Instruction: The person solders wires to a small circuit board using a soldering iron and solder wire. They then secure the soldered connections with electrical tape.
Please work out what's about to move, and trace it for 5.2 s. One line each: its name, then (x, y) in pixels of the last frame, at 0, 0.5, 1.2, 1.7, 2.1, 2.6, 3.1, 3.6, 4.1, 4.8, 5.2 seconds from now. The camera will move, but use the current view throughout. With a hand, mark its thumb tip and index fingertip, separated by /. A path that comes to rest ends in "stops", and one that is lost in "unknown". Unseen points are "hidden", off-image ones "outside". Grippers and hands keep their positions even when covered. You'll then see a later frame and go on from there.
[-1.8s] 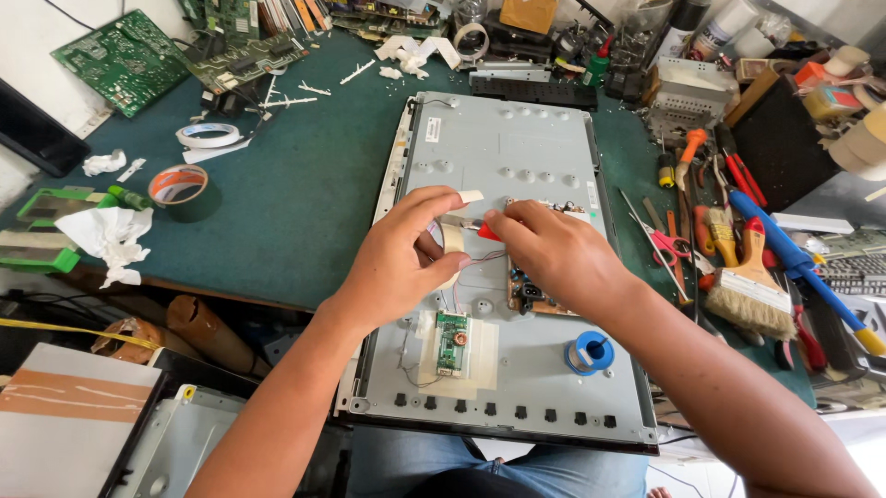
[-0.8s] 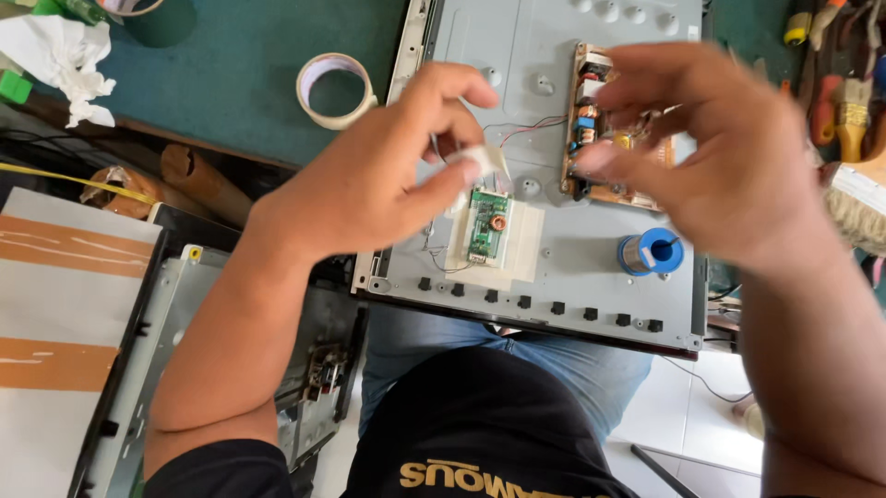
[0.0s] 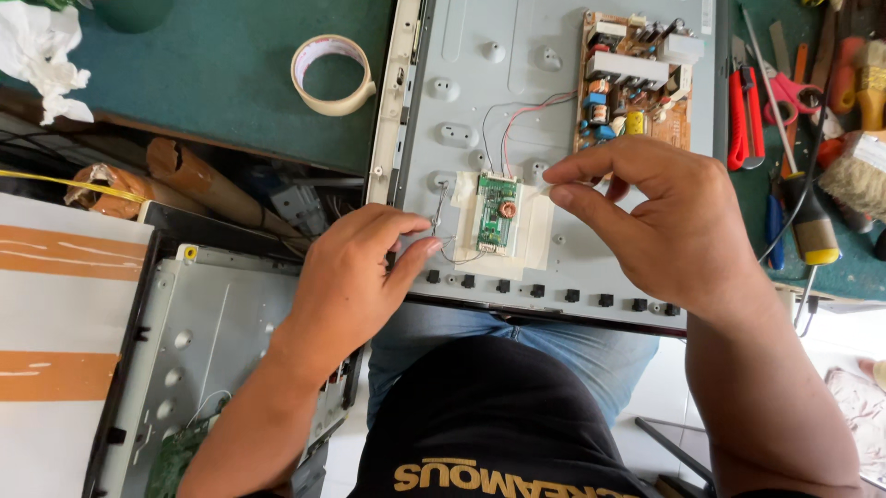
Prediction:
strip of masking tape: (484, 198) (504, 192) (476, 189) (447, 196) (450, 191) (458, 186) (449, 203) (463, 190) (489, 203) (494, 203) (486, 179)
thin grey wires: (440, 238) (455, 237) (460, 247) (461, 247) (460, 246) (457, 236) (449, 237) (455, 212) (461, 219) (457, 216) (452, 208)
left hand: (433, 244)/(423, 230) (443, 245)/(449, 238) (449, 250)/(454, 249) (430, 255)/(459, 248) (427, 255)/(454, 245) (451, 248)/(448, 242) (442, 241)/(443, 227) (447, 226)/(450, 195) (448, 222)/(461, 208) (442, 217)/(453, 207) (440, 231)/(443, 219)
right hand: (558, 191)/(554, 182) (494, 214)/(493, 189) (486, 203)/(468, 182) (453, 207)/(442, 190) (453, 208)/(445, 187) (471, 209)/(449, 181) (455, 211)/(443, 193) (476, 189)/(464, 172) (494, 215)/(478, 188) (477, 219)/(489, 187) (479, 189)/(471, 167)

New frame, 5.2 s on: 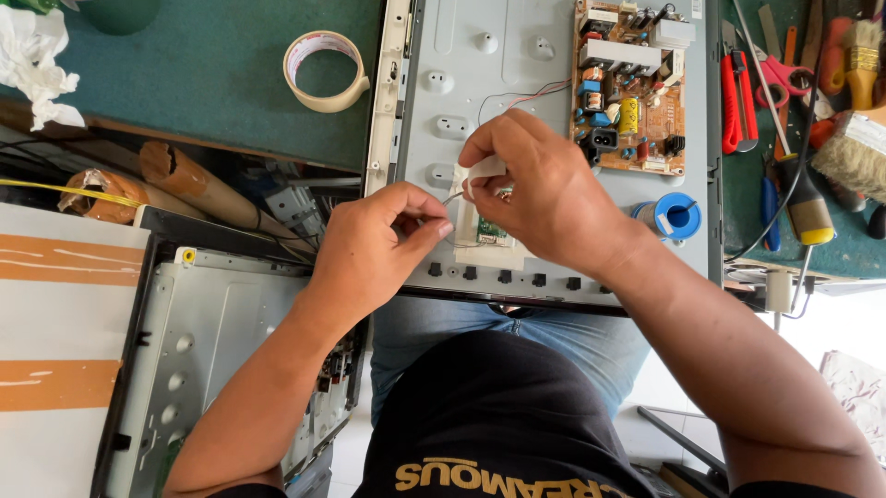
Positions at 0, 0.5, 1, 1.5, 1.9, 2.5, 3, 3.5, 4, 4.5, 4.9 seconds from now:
strip of masking tape: (485, 170) (483, 206) (474, 182) (484, 172) (491, 175) (494, 177) (489, 179) (492, 160) (479, 166) (465, 193) (462, 186)
left hand: (440, 224)/(443, 212) (448, 223)/(449, 208) (447, 226)/(445, 226) (486, 253)/(434, 206) (464, 237)/(437, 212) (448, 213)/(449, 204) (461, 223)/(439, 189) (463, 227)/(431, 165) (459, 224)/(448, 206) (457, 226)/(426, 177) (457, 218)/(436, 191)
right hand: (478, 180)/(470, 159) (457, 227)/(471, 202) (469, 206)/(464, 182) (467, 194)/(471, 165) (472, 195)/(477, 170) (472, 201)/(476, 170) (475, 197)/(474, 170) (474, 200)/(473, 159) (462, 194)/(462, 163) (466, 215)/(447, 189) (461, 203)/(451, 177)

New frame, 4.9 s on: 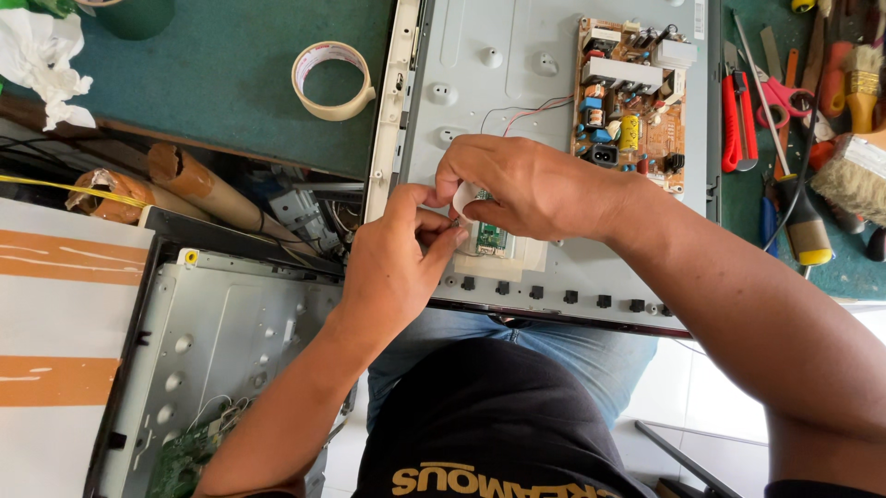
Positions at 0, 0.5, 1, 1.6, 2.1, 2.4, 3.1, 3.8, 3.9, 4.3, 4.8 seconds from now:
strip of masking tape: (462, 198) (459, 194) (454, 198) (453, 197) (453, 197) (453, 196) (456, 181) (460, 207) (461, 207) (463, 211) (465, 214)
left hand: (457, 228)/(437, 201) (456, 238)/(447, 236) (480, 274)/(463, 243) (482, 282)/(464, 236) (479, 285)/(466, 239) (477, 286)/(469, 241) (478, 290)/(469, 241) (477, 301)/(464, 241) stops
right hand: (462, 214)/(452, 189) (461, 211)/(449, 190) (460, 214)/(446, 196) (464, 215)/(442, 202) (462, 216)/(442, 203) (465, 213)/(443, 200) (458, 200)/(438, 184) (466, 200)/(466, 205) (468, 202)/(464, 205) (469, 204)/(469, 208) (470, 208)/(468, 188)

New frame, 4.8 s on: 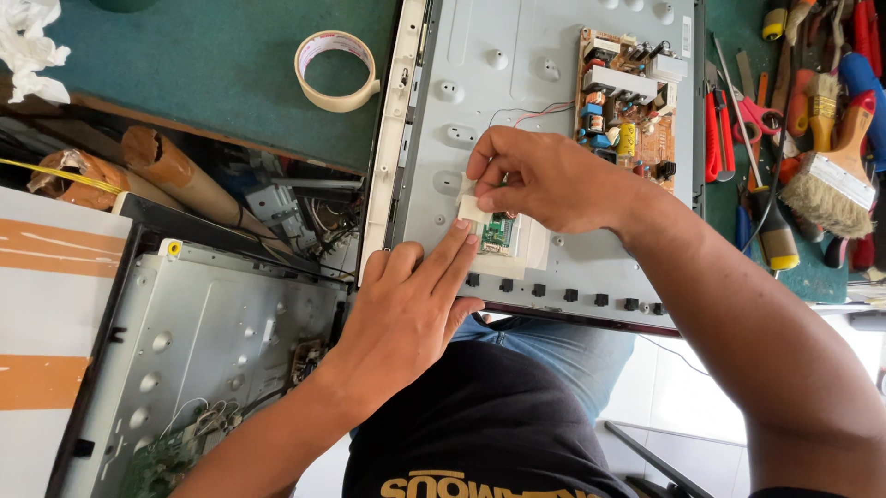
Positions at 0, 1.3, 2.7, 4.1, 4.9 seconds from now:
right hand: (479, 203)/(476, 183) (481, 210)/(476, 183) (487, 222)/(482, 171) (478, 205)/(465, 210) (475, 207)/(466, 207)

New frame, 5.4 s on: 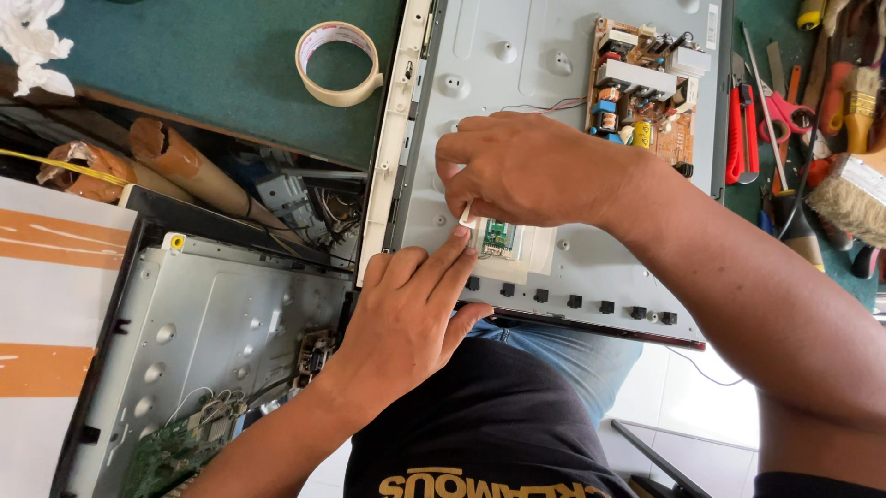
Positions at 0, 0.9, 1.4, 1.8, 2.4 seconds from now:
right hand: (463, 212)/(469, 214) (465, 214)/(458, 218) (464, 215)/(459, 217) (475, 213)/(442, 210) (475, 199)/(477, 210)

